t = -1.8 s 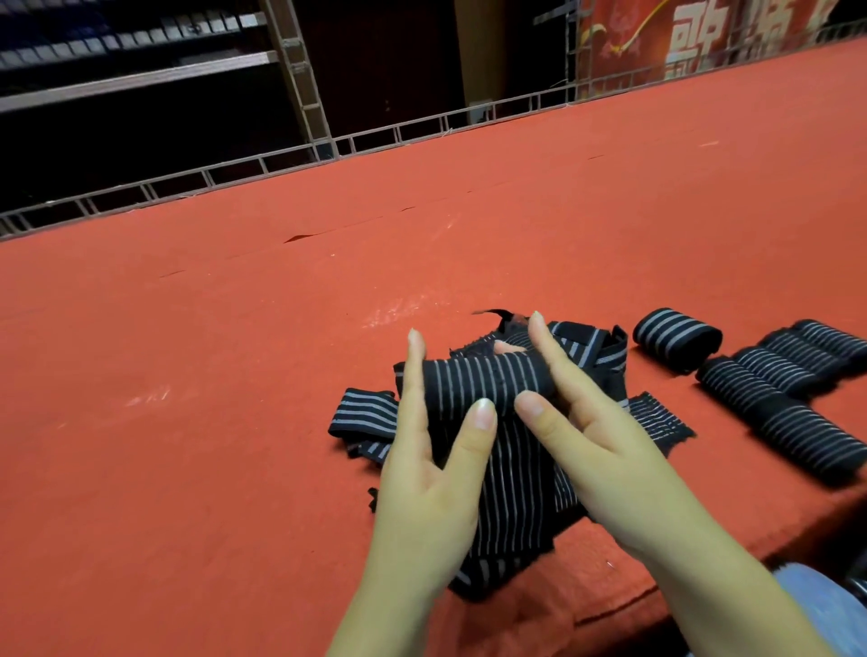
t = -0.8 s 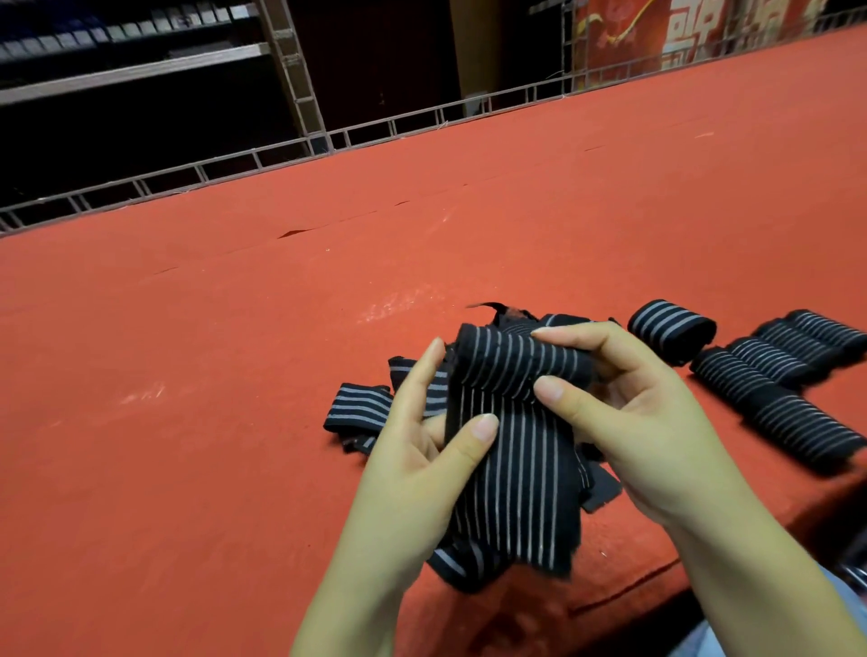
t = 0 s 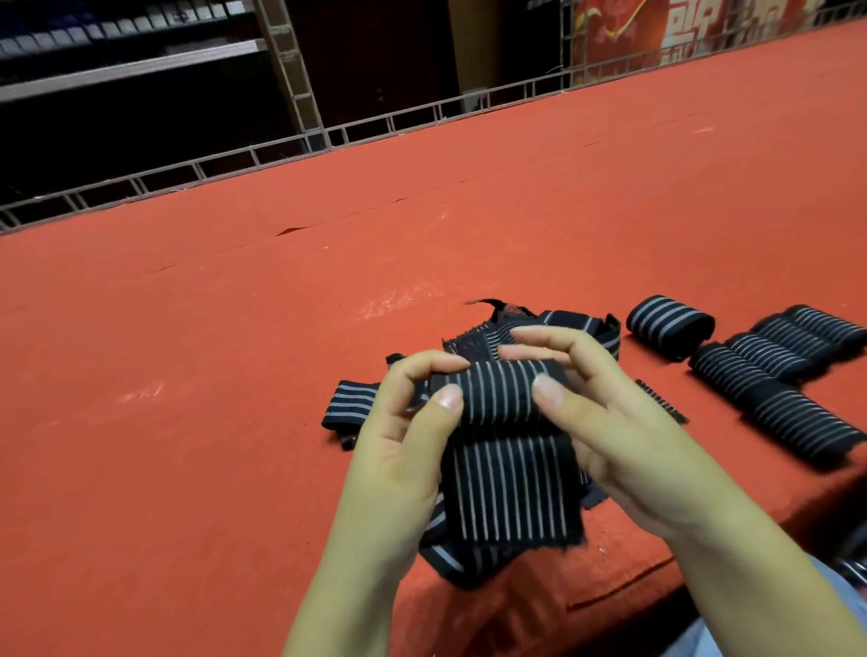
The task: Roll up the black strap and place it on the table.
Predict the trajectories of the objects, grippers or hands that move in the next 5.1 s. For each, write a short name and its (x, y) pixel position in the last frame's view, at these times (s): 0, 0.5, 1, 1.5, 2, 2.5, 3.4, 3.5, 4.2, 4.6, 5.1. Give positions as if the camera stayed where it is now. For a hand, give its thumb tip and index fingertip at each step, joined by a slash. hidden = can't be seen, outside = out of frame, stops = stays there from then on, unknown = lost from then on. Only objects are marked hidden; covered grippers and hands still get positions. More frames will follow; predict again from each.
black strap with thin white stripes: (496, 398) (516, 388) (506, 392) (492, 404) (556, 422) (733, 290) hidden hidden (718, 313) stops
black pinstriped strap with velcro patch: hidden hidden hidden hidden (515, 342) (515, 342) (515, 342) (515, 342) (530, 352) (518, 312) (478, 297)
left hand: (475, 400)/(477, 379) (491, 405)/(457, 339) (500, 428)/(458, 341) (483, 405)/(476, 345) (555, 429)/(543, 358) (657, 366)/(663, 338) (604, 348)/(607, 321) (583, 356)/(586, 328) (467, 375)/(469, 360) (509, 332)/(500, 307) (440, 272)/(450, 261)
right hand: (531, 398)/(503, 347) (527, 388)/(510, 363) (519, 413)/(511, 359) (518, 360)/(488, 358) (570, 451)/(558, 405) (732, 293)/(742, 280) (674, 281)/(682, 264) (633, 286)/(635, 266) (538, 323)/(537, 313) (541, 288)/(554, 289) (528, 349)/(519, 322)

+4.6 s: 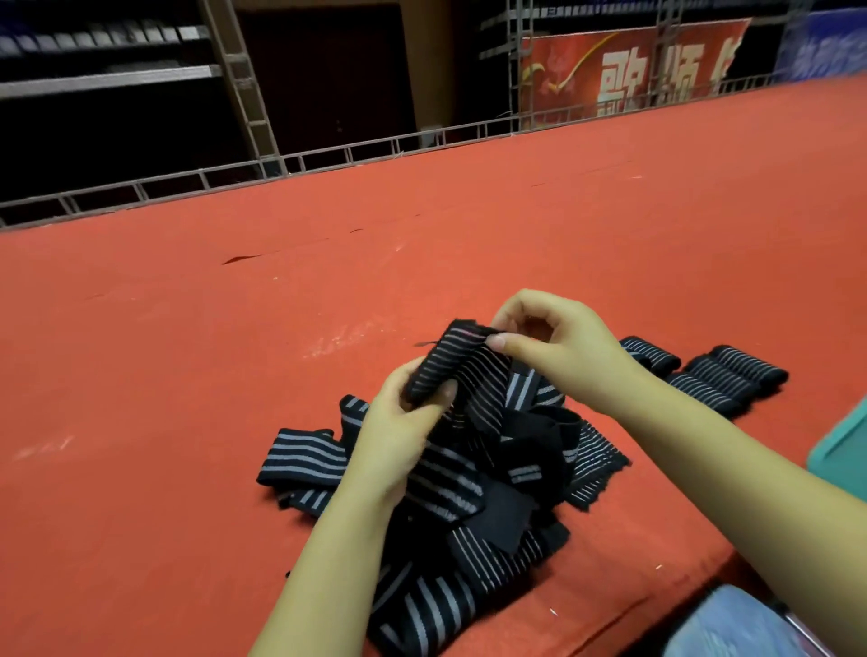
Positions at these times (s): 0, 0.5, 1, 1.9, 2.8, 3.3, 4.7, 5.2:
black pinstriped strap with velcro patch: (463, 363) (422, 349) (421, 288) (356, 355) (436, 463) (456, 532) (490, 508) (464, 542)
left hand: (454, 383)/(446, 357) (382, 323)/(391, 314) (392, 214)/(399, 219) (306, 332)/(322, 322) (408, 424)/(400, 417) (437, 494)/(428, 485) (353, 526)/(382, 526) (437, 509)/(430, 489)
right hand: (485, 341)/(497, 342) (474, 400)/(464, 373) (450, 352)/(455, 338) (454, 398)/(449, 391) (452, 428)/(437, 409) (458, 472)/(461, 452) (511, 438)/(499, 455) (491, 460)/(481, 445)

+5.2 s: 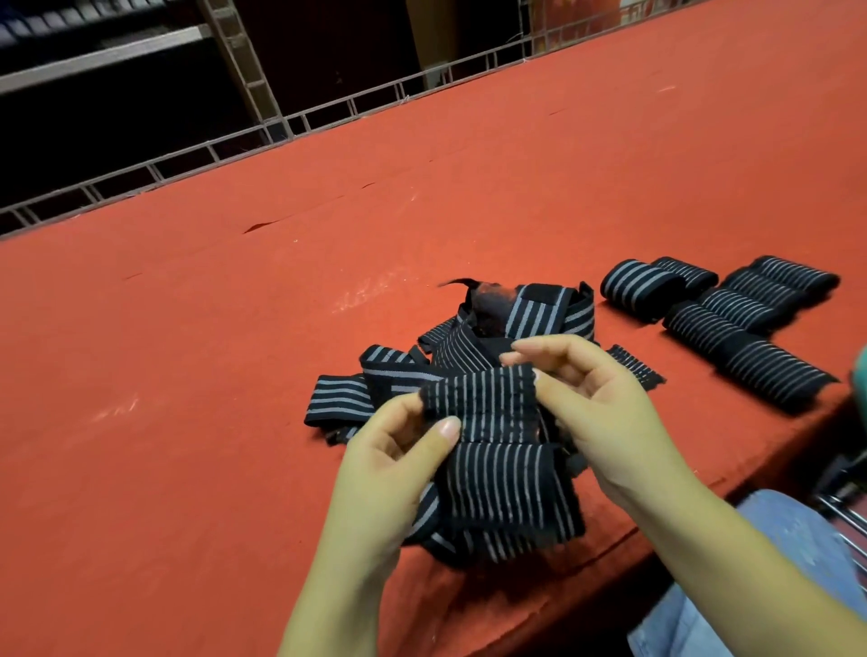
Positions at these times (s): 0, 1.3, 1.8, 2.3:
black pinstriped strap with velcro patch: (499, 450) (469, 487) (452, 489) (466, 423)
left hand: (470, 421)/(463, 405) (459, 431)/(458, 425) (428, 429)/(429, 442) (445, 357)/(444, 333)
right hand: (520, 376)/(509, 360) (474, 384)/(469, 390) (481, 371)/(486, 357) (498, 177)/(520, 179)

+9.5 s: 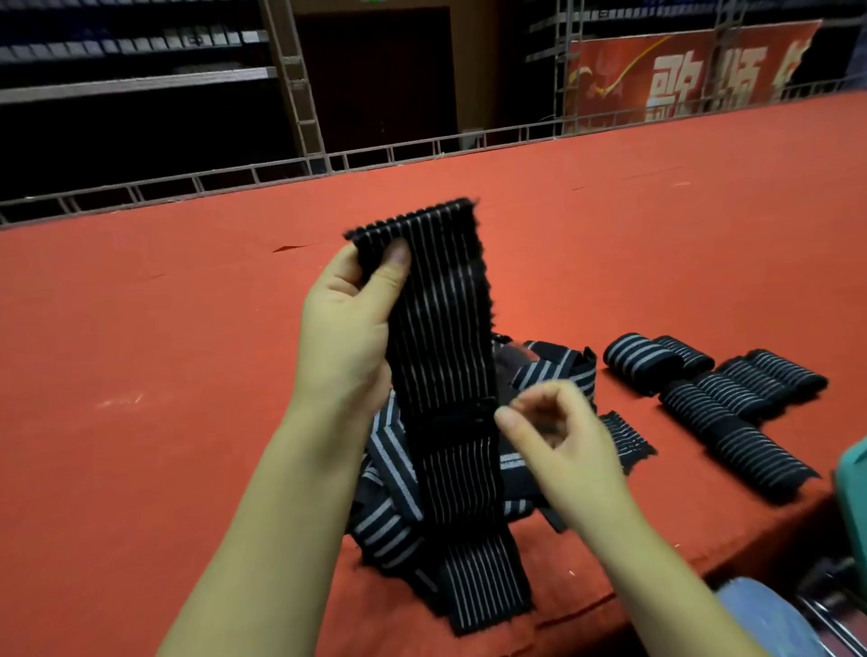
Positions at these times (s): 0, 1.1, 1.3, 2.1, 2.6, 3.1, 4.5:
black pinstriped strap with velcro patch: (444, 393) (484, 465) (478, 465) (476, 437) (475, 447) (494, 428) (486, 374)
left hand: (407, 246)/(414, 239) (453, 404)/(476, 404) (449, 400)/(472, 405) (458, 386)/(464, 378) (456, 415)/(467, 384) (471, 418)/(455, 362) (477, 373)/(455, 328)
right hand: (491, 411)/(513, 407) (492, 413)/(481, 402) (478, 415)/(470, 405) (480, 408)/(483, 396) (494, 408)/(464, 400) (495, 399)/(491, 390) (499, 342)/(486, 327)

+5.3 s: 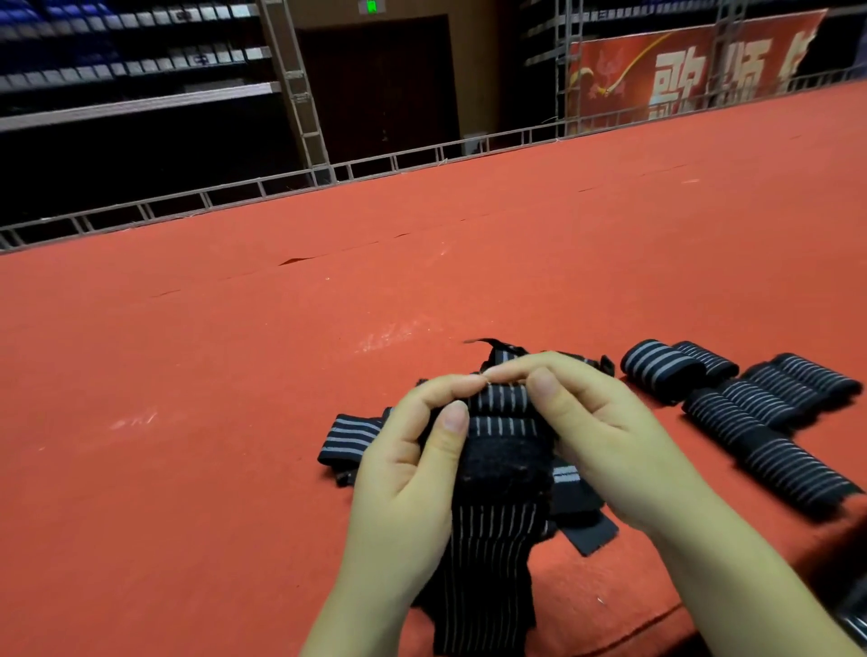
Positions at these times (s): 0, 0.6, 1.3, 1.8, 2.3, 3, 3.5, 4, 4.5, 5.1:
black pinstriped strap with velcro patch: (501, 433) (516, 430) (500, 450) (494, 446) (501, 451) (514, 438) (501, 442) (512, 443) (505, 426) (487, 444)
left hand: (463, 407)/(494, 382) (475, 405)/(464, 350) (477, 434)/(494, 425) (467, 404)/(482, 409) (480, 445)/(483, 400) (520, 449)/(482, 369) (466, 426)/(490, 392) (505, 452)/(475, 362) (494, 440)/(460, 374) (476, 444)/(474, 403)
right hand: (527, 378)/(482, 374) (526, 393)/(512, 388) (509, 439)/(491, 407) (518, 426)/(482, 376) (500, 423)/(489, 416) (522, 440)/(523, 410) (512, 459)/(493, 410) (518, 427)/(503, 423) (510, 429)/(516, 401) (516, 424)/(485, 402)

